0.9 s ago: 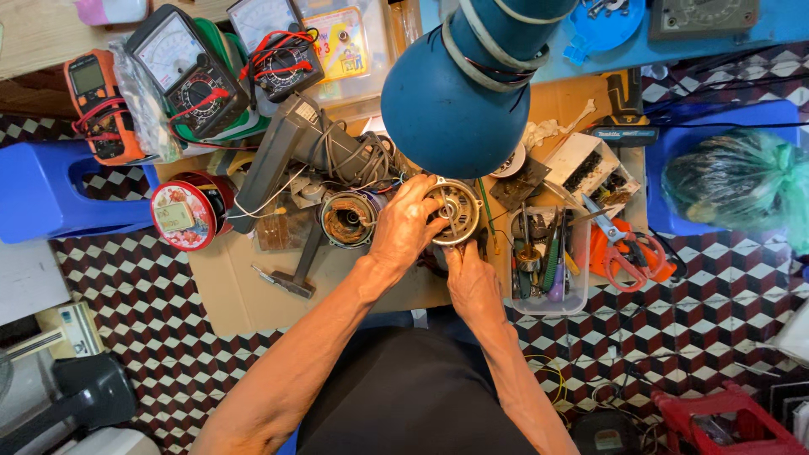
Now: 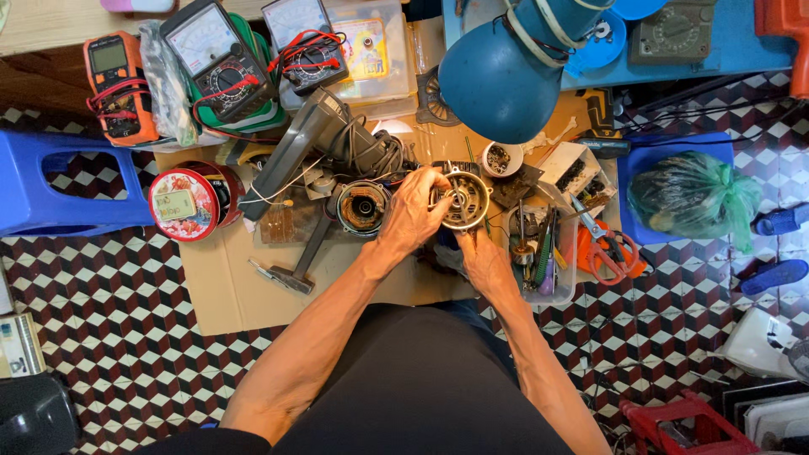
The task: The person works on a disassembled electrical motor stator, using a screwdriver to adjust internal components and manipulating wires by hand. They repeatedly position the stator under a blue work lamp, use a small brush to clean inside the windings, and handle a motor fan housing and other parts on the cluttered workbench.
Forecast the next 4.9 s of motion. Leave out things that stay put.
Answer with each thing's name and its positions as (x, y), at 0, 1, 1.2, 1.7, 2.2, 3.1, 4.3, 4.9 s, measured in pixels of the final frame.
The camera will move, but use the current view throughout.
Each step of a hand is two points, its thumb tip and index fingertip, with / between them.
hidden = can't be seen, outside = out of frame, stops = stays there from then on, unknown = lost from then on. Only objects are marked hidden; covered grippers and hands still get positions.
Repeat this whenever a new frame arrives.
round metal motor end housing: (460, 201) (460, 203) (460, 204) (460, 201) (462, 197) (457, 195) (457, 190) (456, 182)
left hand: (448, 199)/(443, 184) (448, 208)/(457, 171) (449, 208)/(462, 173) (449, 207)/(460, 149) (433, 241)/(425, 235) (447, 229)/(454, 216) (447, 227)/(432, 201) (448, 204)/(449, 187)
right hand: (469, 244)/(457, 226) (457, 239)/(472, 236) (457, 239)/(469, 238) (458, 237)/(473, 233) (468, 240)/(494, 229) (484, 191)/(484, 178) (486, 184)/(466, 192) (457, 208)/(471, 172)

